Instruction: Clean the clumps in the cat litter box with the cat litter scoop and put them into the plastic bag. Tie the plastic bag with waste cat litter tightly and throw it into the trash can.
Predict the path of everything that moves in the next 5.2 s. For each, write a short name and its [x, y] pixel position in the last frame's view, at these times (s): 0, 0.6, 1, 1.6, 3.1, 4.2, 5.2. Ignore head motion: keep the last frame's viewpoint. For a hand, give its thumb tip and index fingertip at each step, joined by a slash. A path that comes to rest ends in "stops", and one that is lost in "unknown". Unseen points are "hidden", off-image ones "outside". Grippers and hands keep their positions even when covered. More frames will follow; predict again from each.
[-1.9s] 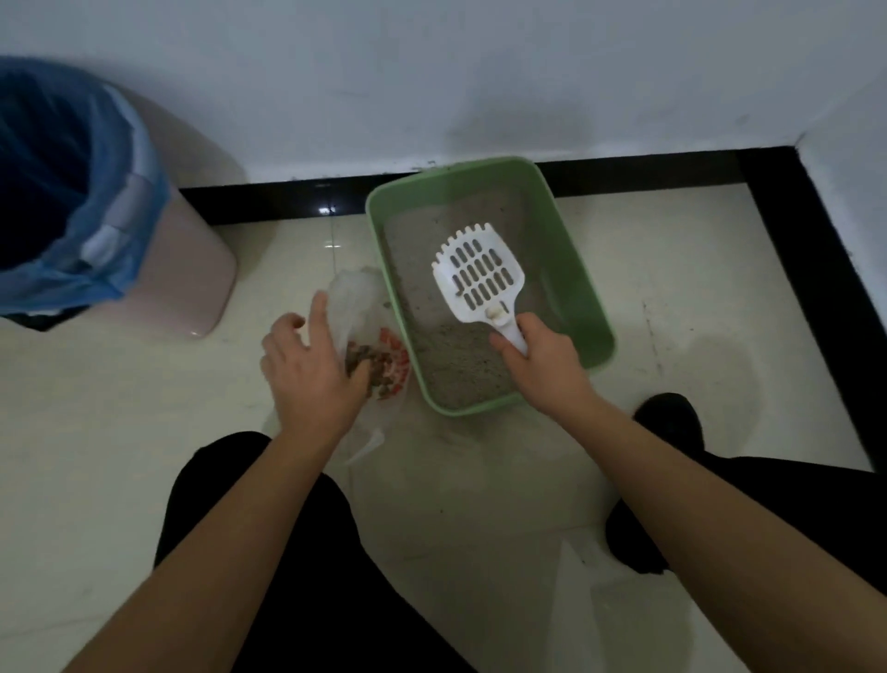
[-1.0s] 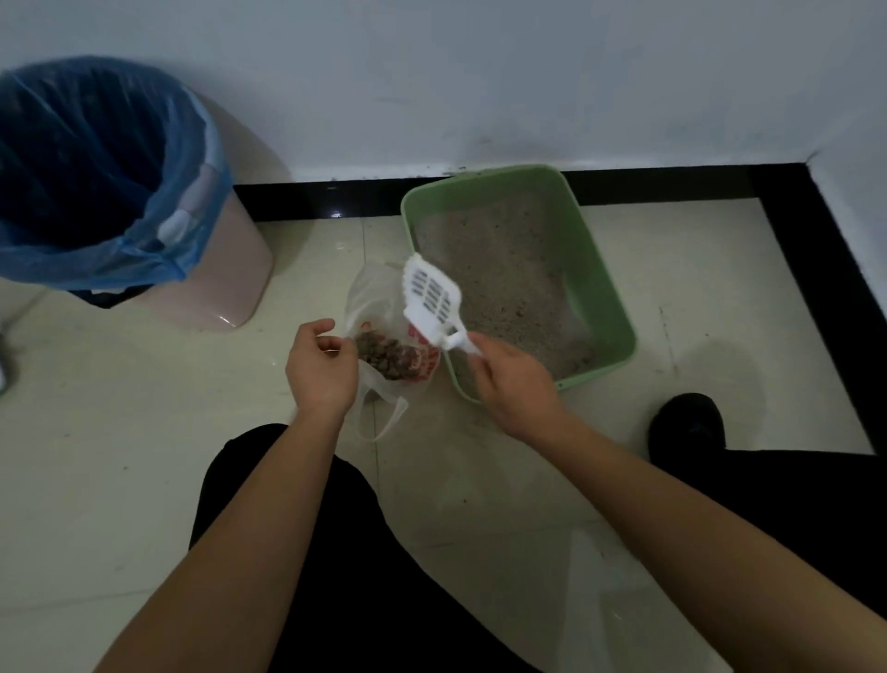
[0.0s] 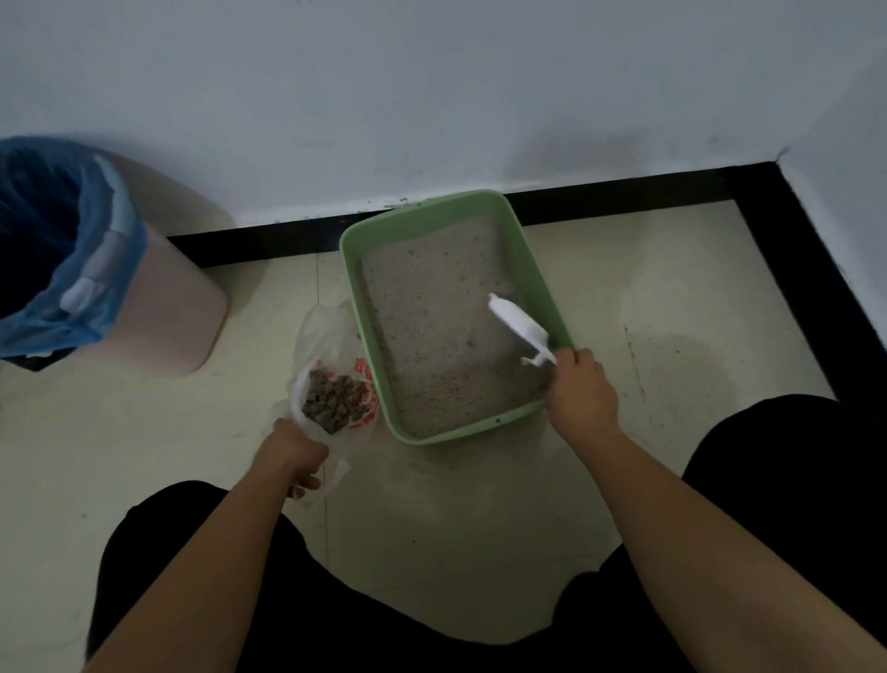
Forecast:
white slotted litter scoop: [521, 325] [592, 352] [583, 350] stops
translucent plastic bag with red print: [333, 389] [330, 377] [305, 374] [247, 403] [309, 411] [301, 415] [296, 425]
left hand: [320, 454]/[292, 439] [320, 415]/[292, 393] [268, 397]/[243, 370] [151, 417]/[105, 397] [294, 447]/[197, 392] [219, 382]/[238, 376] [216, 392]/[233, 378]
right hand: [565, 381]/[565, 365] [597, 394]/[597, 397] [384, 330]/[389, 289] [272, 335]/[288, 297] [339, 349]/[367, 362] [292, 328]/[319, 333] [297, 336]/[306, 342]

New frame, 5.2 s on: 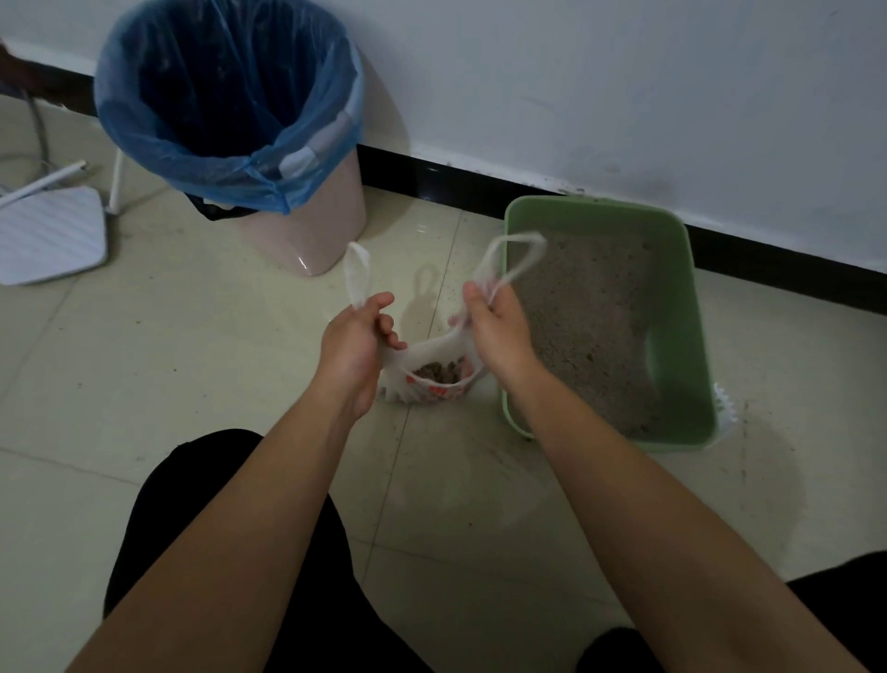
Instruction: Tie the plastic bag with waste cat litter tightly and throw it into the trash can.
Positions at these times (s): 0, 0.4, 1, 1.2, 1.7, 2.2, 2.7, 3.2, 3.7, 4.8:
translucent plastic bag with red print: [434, 369] [430, 369] [446, 382] [451, 391] [448, 391] [454, 384] [451, 383] [429, 383] [436, 375] [439, 400]
left hand: [377, 307]/[393, 300] [434, 299]/[416, 297] [407, 353]/[400, 339] [431, 343]/[424, 331] [442, 321]/[455, 339] [441, 305]/[465, 325] [439, 314]/[448, 321] [412, 337]/[412, 324] [417, 326]/[410, 319] [326, 346]/[343, 370]
right hand: [471, 284]/[468, 293] [434, 343]/[450, 341] [479, 336]/[480, 342] [480, 329]/[485, 338] [461, 373]/[478, 380] [538, 248]/[533, 255] [492, 321]/[485, 317] [434, 372]/[429, 347] [462, 317]/[438, 351] [535, 325]/[526, 333]

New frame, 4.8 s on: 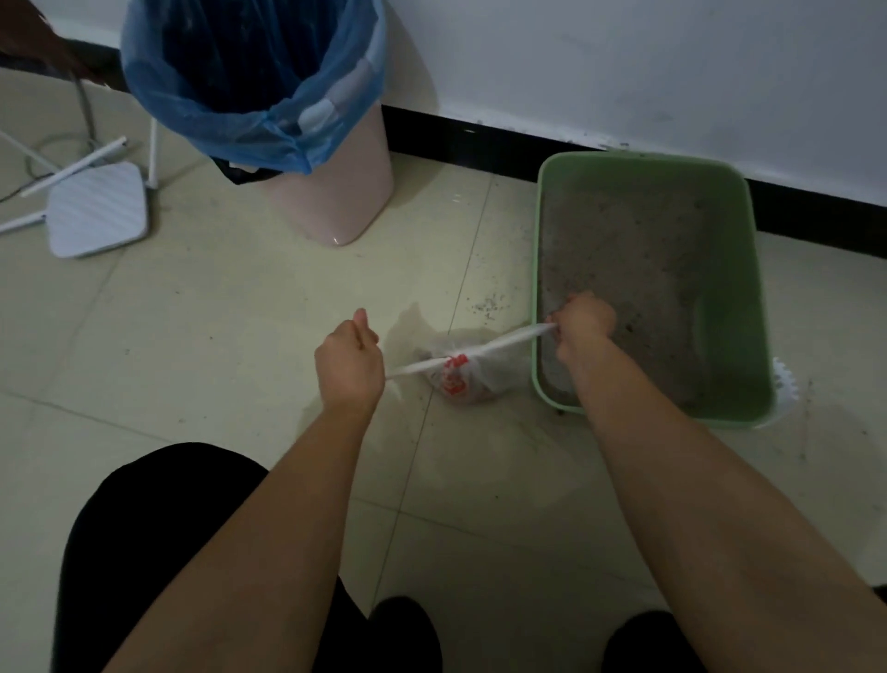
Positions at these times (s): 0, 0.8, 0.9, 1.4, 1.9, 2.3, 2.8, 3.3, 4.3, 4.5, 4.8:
translucent plastic bag with red print: [464, 369] [456, 375] [454, 375] [448, 367] [445, 370] [440, 355] [447, 355] [460, 357] [454, 351] [454, 349] [446, 359]
left hand: [348, 311]/[367, 337] [431, 336]/[391, 382] [439, 349]/[424, 378] [428, 355]/[424, 347] [427, 340]/[419, 350] [405, 318]/[417, 331] [419, 341]/[431, 325] [440, 313]/[448, 317] [434, 322]/[422, 315] [434, 329]/[421, 322] [413, 331]/[402, 320]
right hand: [569, 292]/[558, 301] [497, 330]/[511, 316] [491, 346]/[496, 354] [467, 331]/[491, 322] [456, 333]/[463, 331] [462, 327]/[466, 333] [449, 326]/[446, 328] [464, 275]/[457, 296] [493, 339]/[499, 344] [480, 311]/[475, 260] [442, 332]/[441, 329]

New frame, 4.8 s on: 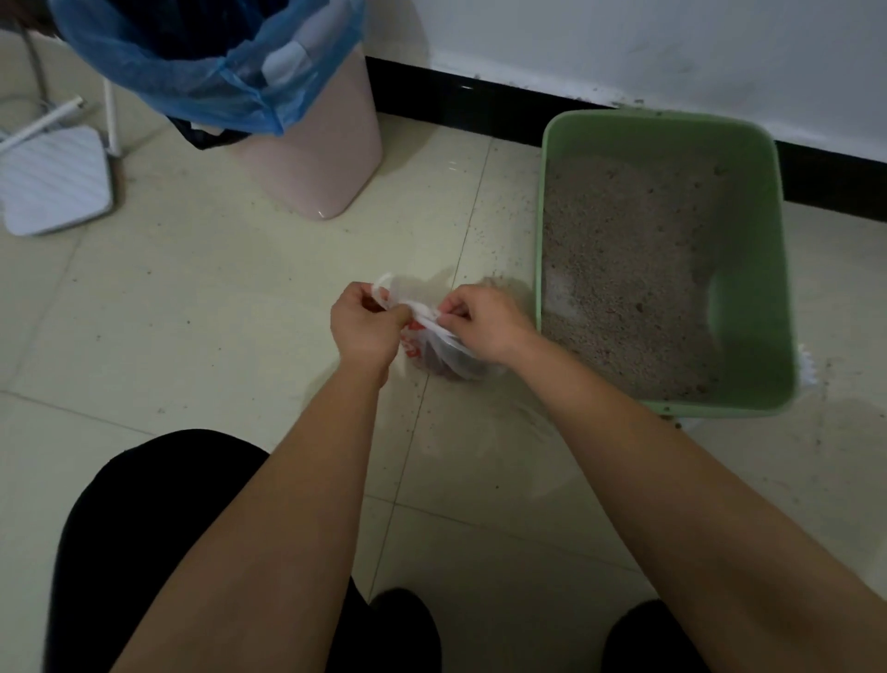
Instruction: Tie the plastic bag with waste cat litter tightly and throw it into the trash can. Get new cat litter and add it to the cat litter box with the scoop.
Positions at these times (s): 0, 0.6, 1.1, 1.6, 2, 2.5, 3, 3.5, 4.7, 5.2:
translucent plastic bag with red print: [443, 344] [451, 347] [453, 351] [449, 349] [453, 351] [446, 332] [372, 59] outside [225, 41] [225, 41]
left hand: [407, 315]/[394, 303] [431, 294]/[429, 282] [437, 306]/[426, 299] [425, 304]/[425, 291] [408, 324]/[400, 315] [390, 279]/[394, 278] [237, 82]/[217, 62] [198, 98]/[139, 76] unknown
right hand: [438, 315]/[437, 312] [449, 327]/[451, 319] [451, 289]/[441, 281] [445, 293]/[453, 288] [499, 318]/[498, 312] [462, 298]/[462, 288] [427, 10]/[438, 18] outside unknown

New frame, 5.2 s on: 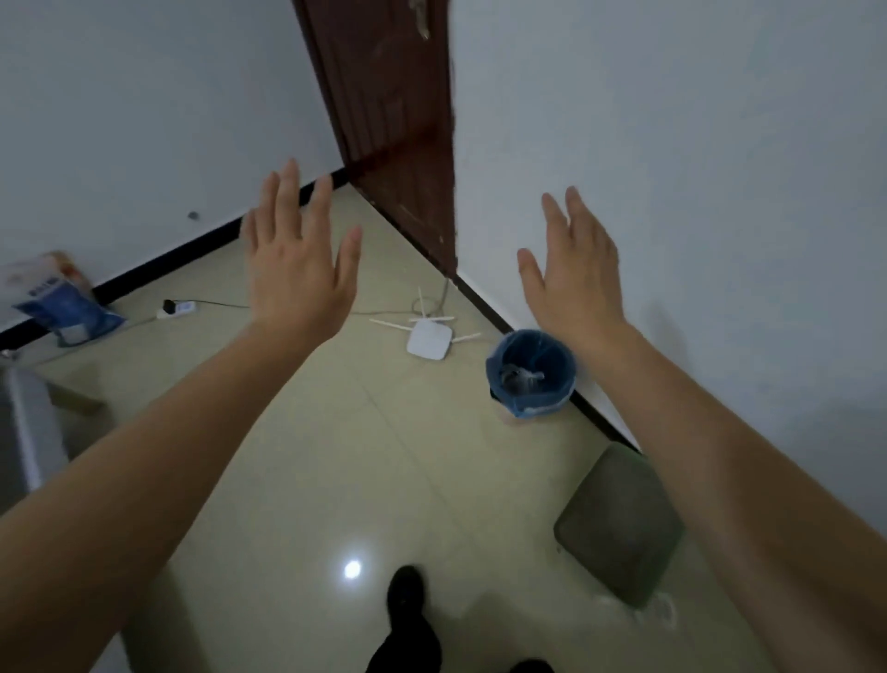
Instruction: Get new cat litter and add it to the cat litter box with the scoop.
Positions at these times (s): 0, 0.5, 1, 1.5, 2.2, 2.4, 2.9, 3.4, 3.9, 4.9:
blue, white and orange cat litter bag: [62, 301] [62, 301] [62, 301] [62, 301] [62, 301] [62, 301] [62, 301] [63, 302] [27, 247] [203, 240]
blue plastic scoop: hidden hidden hidden hidden hidden hidden hidden [26, 279] outside [139, 217]
left hand: [348, 227]/[317, 179] outside outside outside outside outside outside outside outside [147, 153]/[141, 176]
right hand: [529, 246]/[556, 194] [104, 169]/[95, 103] [6, 172]/outside outside outside outside [15, 250]/[31, 268] [49, 279]/[54, 286] [15, 210]/[11, 221] [152, 225]/[143, 246]

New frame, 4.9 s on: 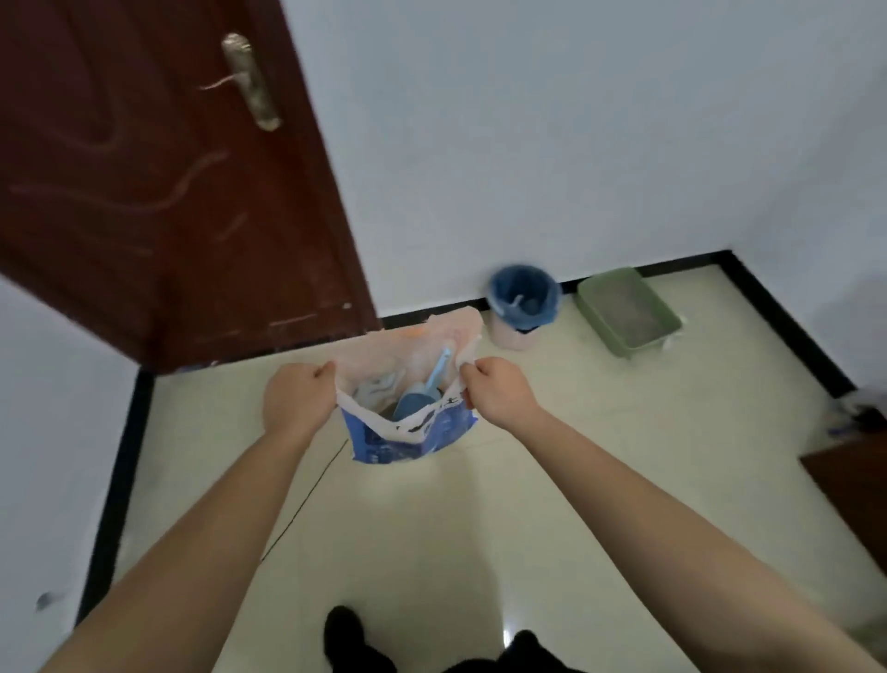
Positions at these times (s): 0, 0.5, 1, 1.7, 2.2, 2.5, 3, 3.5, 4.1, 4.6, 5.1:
blue, white and orange cat litter bag: [407, 395] [610, 319] [651, 319] [616, 332] [599, 326] [604, 328] [595, 334] [591, 334] [594, 345] [599, 349] [598, 340]
blue plastic scoop: [420, 398] [617, 292] [676, 292] [634, 305] [608, 312] [607, 309] [597, 328] [600, 335] [604, 344] stops
left hand: [327, 360]/[331, 396] [569, 258]/[560, 278] [632, 269]/[618, 283] [599, 298]/[593, 303] [587, 304]/[577, 303] [586, 309]/[584, 307] [576, 313]/[575, 317] [586, 302]/[589, 303] [597, 312]/[592, 325] [592, 320]/[587, 333] [592, 314]/[600, 319]
right hand: [471, 367]/[472, 399] [695, 297]/[673, 316] [725, 300]/[714, 316] [661, 321]/[660, 335] [630, 325]/[628, 338] [631, 322]/[639, 320] [612, 325]/[610, 325] [607, 328]/[605, 331] [615, 335]/[613, 328] [631, 333]/[637, 349] [637, 327]/[631, 325]

